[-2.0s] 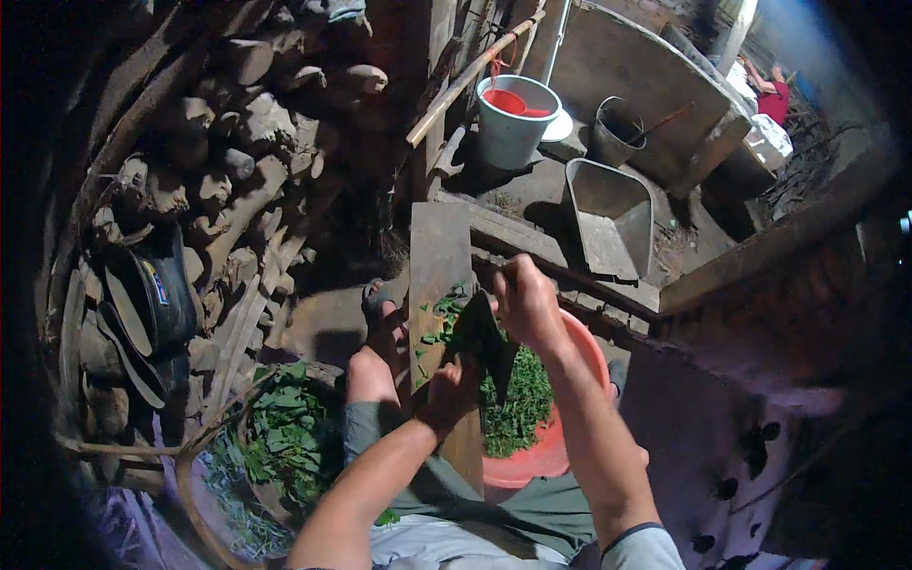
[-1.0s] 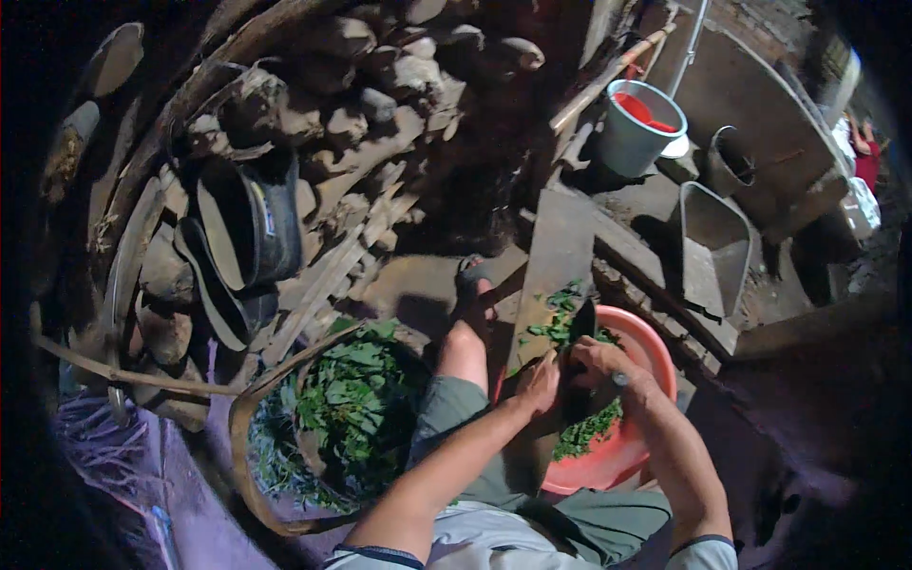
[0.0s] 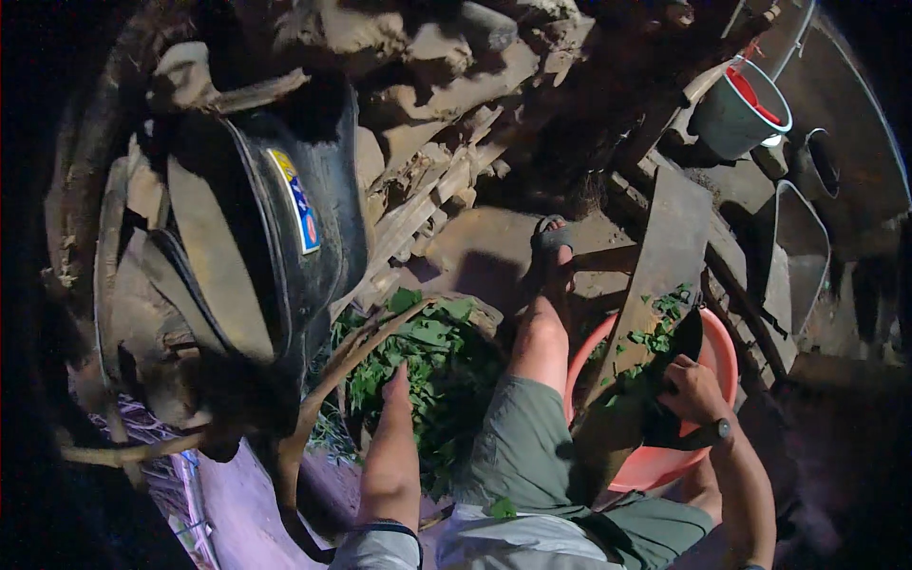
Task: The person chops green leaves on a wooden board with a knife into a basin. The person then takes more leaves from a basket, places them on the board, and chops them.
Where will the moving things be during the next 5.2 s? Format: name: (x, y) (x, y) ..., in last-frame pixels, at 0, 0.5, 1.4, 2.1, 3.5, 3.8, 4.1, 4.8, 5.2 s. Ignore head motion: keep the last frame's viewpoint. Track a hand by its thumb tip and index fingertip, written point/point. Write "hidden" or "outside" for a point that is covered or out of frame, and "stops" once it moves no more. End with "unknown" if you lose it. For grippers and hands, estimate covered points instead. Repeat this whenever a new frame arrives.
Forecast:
dark chopping knife: (687, 342) (687, 341) (682, 338) (689, 343) (682, 339) (675, 333) (665, 330) (688, 363) (688, 363)
bunch of green leaves: (425, 363) (424, 365) (387, 370) (408, 367) (416, 381) (409, 372) (423, 359) (624, 375) (613, 362)
left hand: (409, 362)/(396, 386) (402, 366)/(395, 384) (407, 478)/(412, 453) (427, 474)/(434, 455) (417, 398)/(411, 381) (386, 369)/(374, 361) (401, 347)/(401, 330) (602, 395)/(617, 379) (589, 384)/(599, 369)
right hand: (665, 399)/(670, 382) (670, 401)/(675, 384) (660, 390)/(662, 377) (668, 394)/(669, 379) (655, 386)/(660, 371) (651, 369)/(648, 360) (644, 372)/(644, 357) (689, 375)/(687, 350) (587, 441)/(606, 373)

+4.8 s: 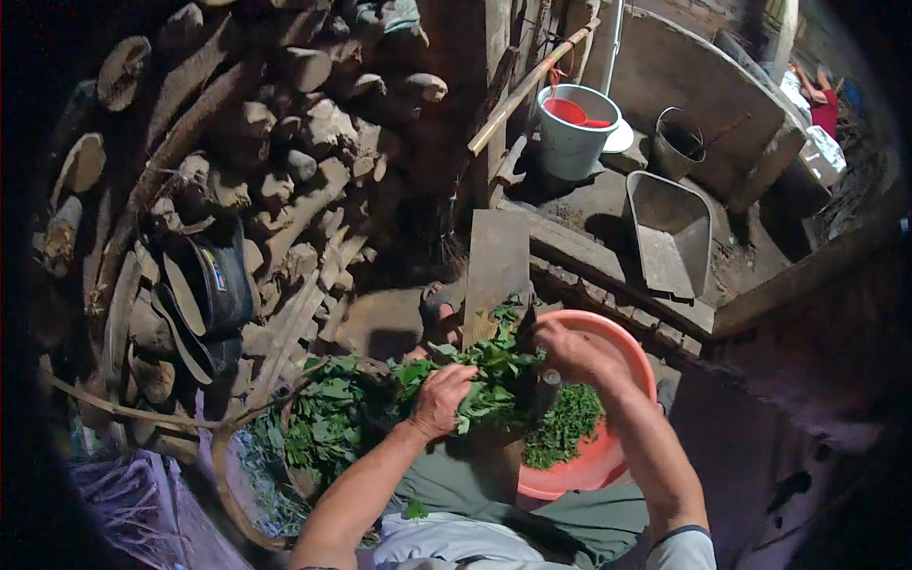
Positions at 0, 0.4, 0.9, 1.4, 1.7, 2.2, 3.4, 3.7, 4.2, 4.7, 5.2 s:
bunch of green leaves: (477, 379) (462, 371) (460, 376) (468, 387) (482, 387) (462, 393) (456, 390) (462, 389) (461, 397) (455, 391) (450, 386)
bunch of green leaves: hidden hidden hidden hidden (358, 416) (334, 426) (324, 411) (341, 413) (340, 421) (332, 424) (333, 417)
left hand: (464, 400)/(472, 384) (460, 399)/(463, 384) (484, 426)/(485, 386) (325, 418)/(319, 424) (348, 426)/(353, 446) (347, 445)/(340, 449) (345, 435)/(337, 444) (360, 430)/(351, 439) (316, 416)/(319, 444) (320, 438)/(314, 443) (337, 431)/(326, 433)
right hand: (542, 362)/(528, 342) (461, 439)/(439, 373) (503, 382)/(501, 363) (510, 382)/(506, 363) (526, 384)/(518, 360) (512, 389)/(501, 365) (505, 390)/(496, 363) (509, 385)/(504, 369) (511, 387)/(504, 366) (503, 386)/(500, 368) (495, 379)/(495, 370)

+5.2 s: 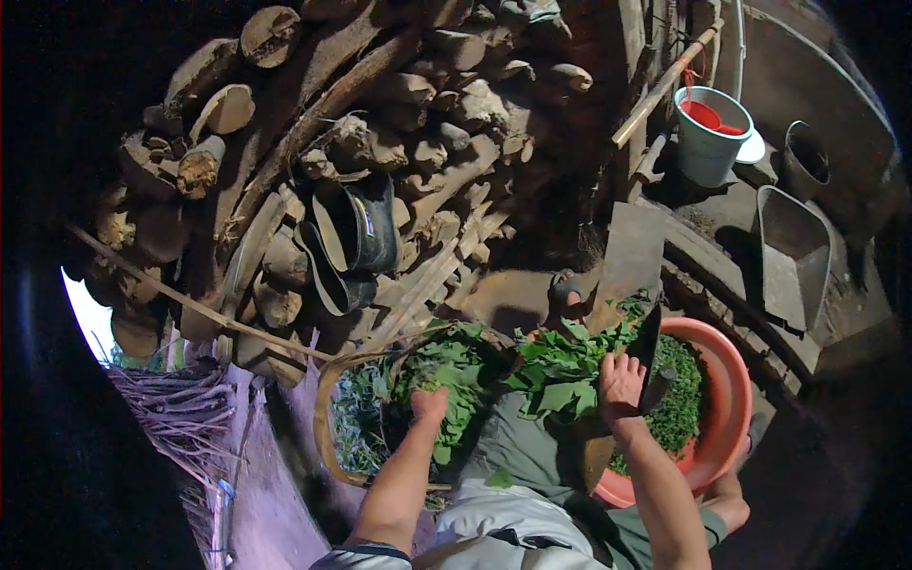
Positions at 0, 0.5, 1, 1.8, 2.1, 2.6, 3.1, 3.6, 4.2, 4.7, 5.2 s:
bunch of green leaves: (445, 378) (449, 382) (446, 380) (441, 385) (445, 386) (441, 380) (491, 326) (557, 334) hidden hidden hidden
left hand: (444, 392)/(433, 392) (483, 416)/(476, 414) (474, 405)/(466, 405) (452, 397)/(440, 392) (444, 400)/(432, 398) (438, 389)/(424, 386) (529, 367)/(539, 341) (603, 368)/(610, 337) (592, 404)/(622, 344) (598, 374)/(606, 350) (586, 383)/(607, 340)
right hand: (611, 371)/(613, 362) (608, 372)/(610, 364) (613, 374)/(614, 363) (620, 380)/(619, 359) (617, 375)/(619, 363) (604, 371)/(607, 362) (598, 371)/(600, 360) (599, 387)/(605, 375) (594, 442)/(604, 418) (607, 373)/(619, 341) (612, 368)/(617, 361)

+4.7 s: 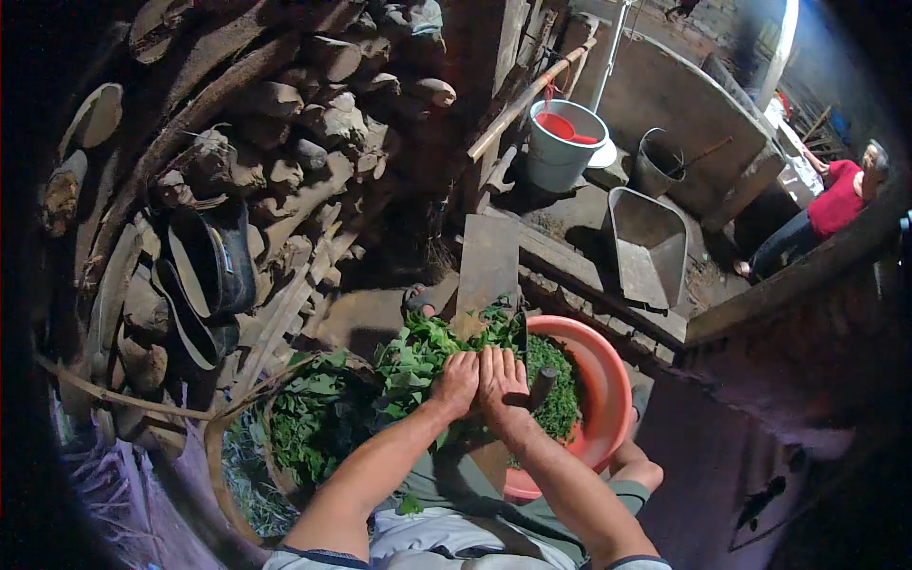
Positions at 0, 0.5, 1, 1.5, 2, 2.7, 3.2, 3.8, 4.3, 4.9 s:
dark chopping knife: (526, 351) (526, 351) (526, 351) (526, 351) (526, 351) (526, 351) (526, 351) (538, 335) (522, 345) (522, 346)
left hand: (475, 382)/(477, 359) (465, 394)/(478, 349) (477, 402)/(484, 367) (458, 388)/(455, 374) (469, 396)/(475, 360) (474, 405)/(472, 352) (468, 405)/(477, 354) (488, 393)/(485, 353) (484, 386)/(480, 342) (486, 390)/(478, 348)
right hand: (485, 380)/(490, 349) (488, 375)/(490, 367) (482, 354)/(491, 345) (472, 338)/(481, 342) (479, 389)/(493, 371) (465, 439)/(463, 436) (507, 444)/(513, 419) (536, 257)/(549, 239) (533, 356)/(544, 335) (529, 365)/(541, 347)

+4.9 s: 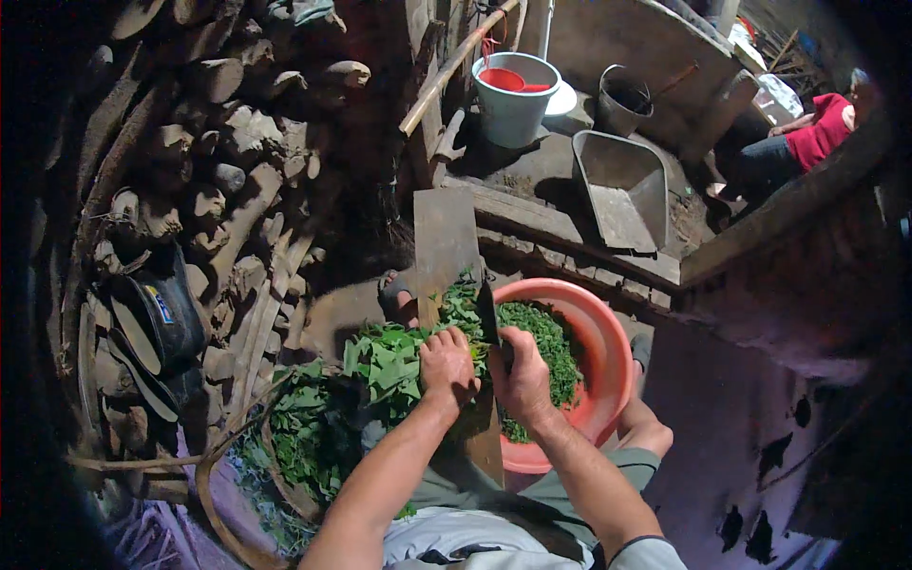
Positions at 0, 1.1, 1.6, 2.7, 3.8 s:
dark chopping knife: (489, 325) (495, 323) (505, 302) (486, 330) (486, 324)
left hand: (465, 375)/(447, 332) (465, 373)/(448, 339) (475, 388)/(459, 340) (471, 378)/(456, 339) (463, 354)/(449, 334)
right hand: (495, 348)/(503, 327) (482, 269)/(492, 244) (487, 223)/(499, 201) (490, 297)/(499, 274) (491, 328)/(502, 304)

